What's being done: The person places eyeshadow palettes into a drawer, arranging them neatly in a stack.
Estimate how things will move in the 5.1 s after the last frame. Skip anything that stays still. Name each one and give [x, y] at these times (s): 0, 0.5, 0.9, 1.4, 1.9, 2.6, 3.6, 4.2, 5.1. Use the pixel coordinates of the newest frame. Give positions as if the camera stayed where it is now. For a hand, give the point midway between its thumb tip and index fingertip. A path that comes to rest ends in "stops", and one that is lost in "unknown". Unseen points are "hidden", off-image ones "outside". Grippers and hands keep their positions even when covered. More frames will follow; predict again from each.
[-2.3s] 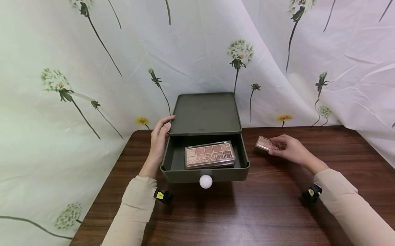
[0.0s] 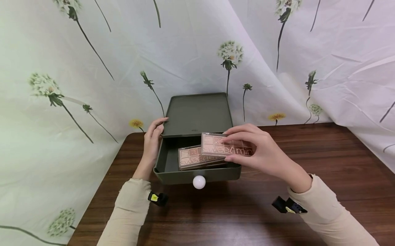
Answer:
pink eyeshadow palette in clear case: [226, 146] [206, 148] [201, 152] stops
dark green drawer with white knob: [198, 166] [198, 166] [198, 166] [198, 166] [198, 166] [198, 166] [198, 166] [198, 163] [197, 149]
right hand: [218, 151] [196, 154] [190, 158] [190, 158] [195, 149] [199, 187] [191, 184] [191, 180] [189, 162]

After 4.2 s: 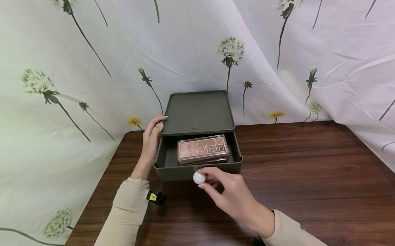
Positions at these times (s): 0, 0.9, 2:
dark green drawer with white knob: [199, 163] [198, 148] [198, 140]
right hand: [191, 180] [190, 161] [190, 147]

